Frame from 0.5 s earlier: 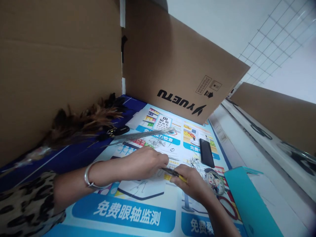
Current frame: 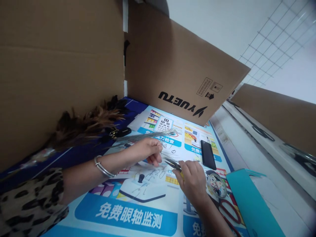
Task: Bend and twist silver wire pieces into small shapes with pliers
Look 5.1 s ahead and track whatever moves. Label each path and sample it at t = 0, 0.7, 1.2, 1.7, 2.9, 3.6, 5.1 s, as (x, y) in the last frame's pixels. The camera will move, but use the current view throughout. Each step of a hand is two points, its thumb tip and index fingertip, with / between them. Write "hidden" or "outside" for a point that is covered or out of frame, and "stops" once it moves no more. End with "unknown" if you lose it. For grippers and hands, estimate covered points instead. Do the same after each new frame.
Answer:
yellow-handled pliers: (179, 168) (175, 171) (174, 174) (174, 174) (170, 181) (167, 176) (168, 177)
thin silver wire: (162, 154) (163, 160) (164, 160) (164, 160) (163, 175) (152, 166) (153, 167)
left hand: (166, 147)/(161, 153) (167, 158)/(163, 163) (168, 159)/(161, 166) (169, 158)/(162, 165) (154, 172)/(156, 175) (153, 161)/(151, 166) (153, 166)/(152, 170)
right hand: (175, 171)/(178, 163) (178, 172)/(177, 164) (178, 173)/(176, 165) (177, 173)/(176, 167) (168, 182)/(168, 182) (164, 181)/(166, 175) (164, 181)/(165, 175)

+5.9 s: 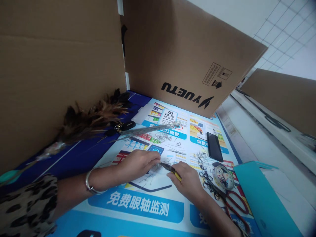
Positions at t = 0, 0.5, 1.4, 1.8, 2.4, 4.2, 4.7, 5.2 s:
yellow-handled pliers: (174, 170) (173, 171) (178, 167) (178, 167) (180, 161) (180, 152) (184, 152) (185, 154)
thin silver wire: (159, 162) (159, 162) (152, 144) (150, 139) hidden (147, 134) (147, 133) hidden
left hand: (158, 160)/(159, 162) (158, 159)/(159, 163) (153, 144)/(153, 146) (151, 139)/(151, 139) unknown
right hand: (169, 174)/(171, 170) (169, 174)/(171, 171) (174, 169)/(175, 170) (174, 169)/(175, 168) (176, 163)/(177, 162) (179, 153)/(178, 156) (183, 155)/(181, 158) (183, 156)/(181, 159)

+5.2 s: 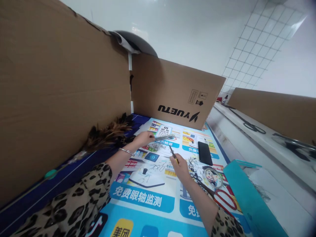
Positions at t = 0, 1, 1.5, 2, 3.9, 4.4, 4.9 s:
yellow-handled pliers: (175, 156) (175, 156) (176, 157) (175, 158) (177, 150) (179, 150) (173, 167)
right hand: (172, 157)/(172, 161) (172, 157)/(172, 161) (173, 158)/(173, 162) (173, 159)/(172, 162) (176, 153)/(180, 152) (178, 153)/(182, 150) (171, 170)/(177, 168)

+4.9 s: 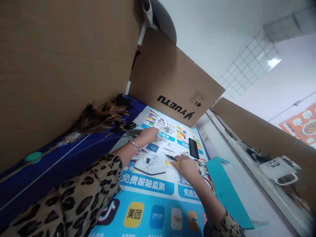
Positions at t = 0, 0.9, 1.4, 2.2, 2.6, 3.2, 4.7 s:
yellow-handled pliers: (174, 159) (176, 174) (177, 170) stops
tangled clump of small silver wire pieces: (160, 138) (168, 133) (172, 169) (160, 179) (159, 182) stops
left hand: (157, 136)/(156, 133) (165, 131)/(164, 134) (166, 163)/(167, 164) (155, 178)/(152, 181) (154, 180)/(150, 181) (155, 179)/(150, 183) (154, 178)/(152, 184)
right hand: (173, 162)/(176, 160) (171, 184)/(174, 168) (178, 169)/(165, 173) (165, 178)/(160, 186) (164, 181)/(159, 189) (164, 182)/(160, 188) (167, 188)/(159, 194)

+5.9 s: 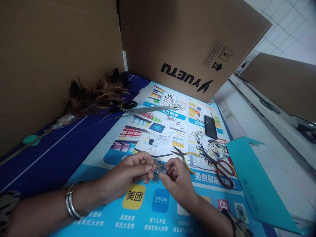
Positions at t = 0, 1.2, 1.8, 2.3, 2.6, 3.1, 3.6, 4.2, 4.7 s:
tangled clump of small silver wire pieces: (157, 169) (157, 175) (156, 176) (155, 174) (155, 176) (157, 178) (157, 177) stops
left hand: (153, 165)/(153, 166) (155, 173)/(156, 174) (158, 180)/(157, 172) (156, 163)/(155, 167) (155, 162)/(156, 162) (154, 171)/(149, 176) (155, 171)/(150, 172) (152, 171)/(147, 176) (152, 172)/(147, 177)
right hand: (161, 175)/(166, 168) (162, 172)/(161, 177) (161, 172)/(160, 176) (163, 171)/(162, 176) (162, 172)/(161, 177) (165, 169)/(163, 174) (164, 169)/(163, 174) (164, 172)/(165, 164) (158, 181)/(161, 164)

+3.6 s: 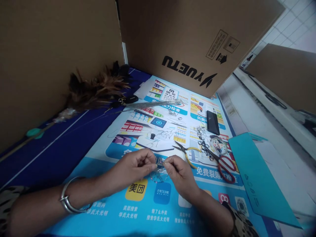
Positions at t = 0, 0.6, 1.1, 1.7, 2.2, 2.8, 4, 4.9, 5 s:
left hand: (157, 165)/(152, 166) (154, 165)/(149, 169) (154, 166)/(149, 170) (155, 168)/(151, 173) (153, 170)/(153, 172) (154, 164)/(153, 163) (153, 169)/(151, 171) (147, 166)/(146, 167) (147, 166)/(147, 167)
right hand: (166, 164)/(165, 168) (166, 166)/(166, 158) (160, 175)/(163, 158) (165, 169)/(163, 165) (163, 169)/(162, 165) (166, 166)/(165, 162) (165, 172)/(163, 160) (163, 173)/(162, 161) (163, 174)/(161, 162)

